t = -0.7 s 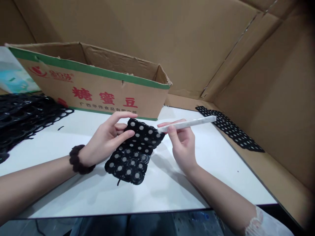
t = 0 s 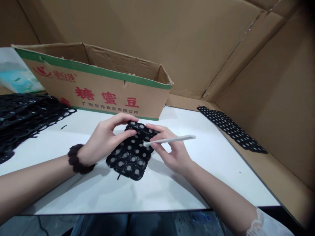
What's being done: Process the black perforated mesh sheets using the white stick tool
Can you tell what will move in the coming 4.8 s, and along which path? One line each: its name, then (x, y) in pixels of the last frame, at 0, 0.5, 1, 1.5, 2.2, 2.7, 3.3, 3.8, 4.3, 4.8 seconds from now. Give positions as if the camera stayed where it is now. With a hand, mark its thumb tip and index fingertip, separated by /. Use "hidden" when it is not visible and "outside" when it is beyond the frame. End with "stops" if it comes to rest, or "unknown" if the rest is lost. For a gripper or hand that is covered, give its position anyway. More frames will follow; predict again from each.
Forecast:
white stick tool: (170, 140) (183, 129) (184, 137) (182, 145) (183, 138) (184, 140) (187, 142) (183, 149) (180, 136) (188, 137)
black perforated mesh sheet: (134, 149) (140, 151) (139, 154) (138, 155) (139, 156) (139, 156) (140, 156) (139, 157) (139, 157) (138, 154)
left hand: (136, 131)/(137, 122) (135, 134)/(139, 133) (137, 144)/(142, 143) (136, 143)/(143, 141) (137, 144)/(143, 142) (138, 145)/(144, 141) (138, 145)/(145, 141) (136, 145)/(146, 144) (136, 144)/(145, 141) (135, 143)/(142, 135)
right hand: (153, 144)/(151, 145) (165, 135)/(161, 138) (160, 139)/(155, 139) (156, 143)/(149, 141) (160, 141)/(155, 141) (158, 142)/(155, 142) (160, 144)/(156, 143) (153, 148)/(148, 146) (161, 139)/(156, 140) (164, 139)/(159, 138)

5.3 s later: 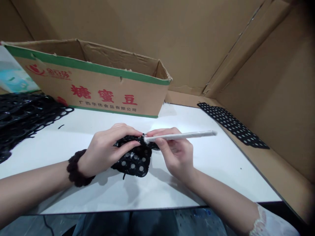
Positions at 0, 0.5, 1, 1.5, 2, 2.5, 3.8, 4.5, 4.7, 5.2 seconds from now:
white stick tool: (180, 136) (181, 136) (180, 137) (172, 142) (177, 128) (176, 131) (177, 131) (177, 131) (177, 131) (179, 137)
left hand: (136, 142)/(141, 136) (136, 142)/(140, 138) (135, 141)/(139, 140) (134, 141)/(139, 140) (133, 136)/(135, 132) (137, 141)/(139, 137) (137, 143)/(140, 139) stops
right hand: (157, 140)/(153, 139) (157, 139)/(154, 139) (155, 141)/(151, 141) (149, 142)/(145, 144) (162, 127)/(159, 131) (158, 134)/(152, 133) (157, 134)/(150, 135) (157, 135)/(150, 135) (157, 135)/(150, 135) (154, 140)/(150, 141)

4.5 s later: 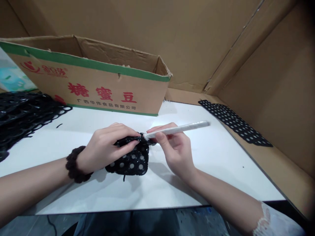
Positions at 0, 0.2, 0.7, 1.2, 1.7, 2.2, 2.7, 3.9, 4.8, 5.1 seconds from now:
white stick tool: (177, 130) (177, 129) (179, 135) (176, 140) (179, 126) (176, 128) (177, 131) (172, 126) (191, 120) (183, 131)
black perforated mesh sheet: (132, 154) (132, 154) (131, 155) (132, 155) (129, 152) (130, 152) (130, 154) (129, 153) (137, 146) (136, 148)
left hand: (136, 142)/(140, 138) (137, 142)/(140, 138) (136, 142)/(140, 139) (138, 144)/(142, 143) (133, 134)/(136, 131) (136, 138)/(138, 132) (138, 138)/(140, 135) (139, 140)/(140, 131) (136, 134)/(138, 125) (139, 141)/(142, 133)
right hand: (156, 134)/(149, 134) (156, 133)/(149, 133) (154, 139)/(149, 140) (150, 141)/(145, 144) (162, 127)/(159, 132) (157, 130)/(154, 133) (156, 134)/(152, 134) (154, 129)/(151, 133) (173, 120)/(167, 121) (160, 133)/(156, 132)

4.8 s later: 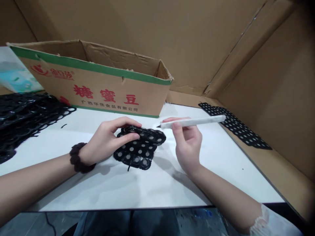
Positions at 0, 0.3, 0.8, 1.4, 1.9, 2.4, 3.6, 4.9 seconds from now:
white stick tool: (192, 122) (185, 132) (181, 134) (180, 147) (182, 129) (182, 125) (180, 133) (173, 131)
black perforated mesh sheet: (139, 146) (139, 148) (139, 148) (138, 151) (137, 149) (137, 146) (139, 149) (135, 152)
left hand: (139, 135)/(141, 126) (141, 141)/(145, 134) (139, 141)/(146, 135) (137, 142)/(147, 139) (138, 141)/(144, 136) (132, 134)/(138, 126) (136, 143)/(141, 138) (139, 140)/(140, 136)
right hand: (175, 122)/(169, 123) (163, 134)/(159, 133) (159, 135)/(153, 135) (153, 144)/(148, 145) (164, 129)/(159, 131) (164, 127)/(159, 128) (159, 136)/(155, 137) (154, 135)/(152, 138)

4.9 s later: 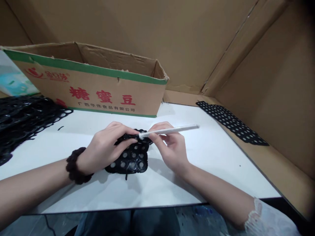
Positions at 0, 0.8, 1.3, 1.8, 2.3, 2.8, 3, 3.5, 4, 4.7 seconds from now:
white stick tool: (169, 130) (177, 127) (174, 131) (176, 134) (177, 133) (173, 126) (176, 125) (176, 126) (178, 127) (175, 129)
left hand: (135, 140)/(137, 136) (134, 140)/(143, 131) (134, 140)/(140, 136) (134, 142)/(140, 138) (136, 142)/(139, 140) (135, 139)/(137, 137) (135, 138)/(137, 134) (135, 141)/(139, 136) (137, 148)/(140, 139) (135, 144)/(138, 141)
right hand: (150, 134)/(148, 137) (159, 130)/(156, 132) (154, 136)/(150, 137) (153, 138)/(149, 140) (154, 137)/(150, 139) (155, 131)/(154, 134) (157, 128)/(156, 132) (158, 130)/(155, 132) (159, 132)/(156, 134) (156, 134)/(153, 136)

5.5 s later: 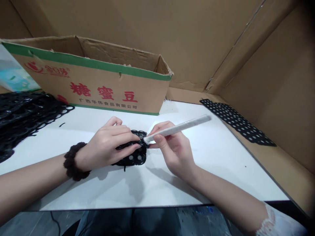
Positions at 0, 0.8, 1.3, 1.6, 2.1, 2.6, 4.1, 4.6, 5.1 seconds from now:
white stick tool: (178, 128) (170, 129) (187, 114) (187, 116) (197, 119) (179, 132) (185, 135) (182, 143) (180, 128)
black perforated mesh sheet: (133, 148) (132, 149) (142, 140) (143, 142) (143, 143) (140, 144) stops
left hand: (138, 143)/(139, 142) (140, 144)/(140, 142) (136, 136)/(140, 120) (139, 139)/(142, 127) (140, 141)/(144, 132) (140, 142)/(145, 138) (141, 144)/(146, 141) (141, 144)/(147, 141) (141, 141)/(145, 136)
right hand: (155, 136)/(151, 137) (151, 136)/(148, 139) (174, 114)/(170, 119) (177, 115)/(169, 120) (172, 121)/(167, 122) (156, 135)/(152, 136) (156, 139)/(152, 141) (151, 142)/(146, 144) (160, 130)/(157, 132)

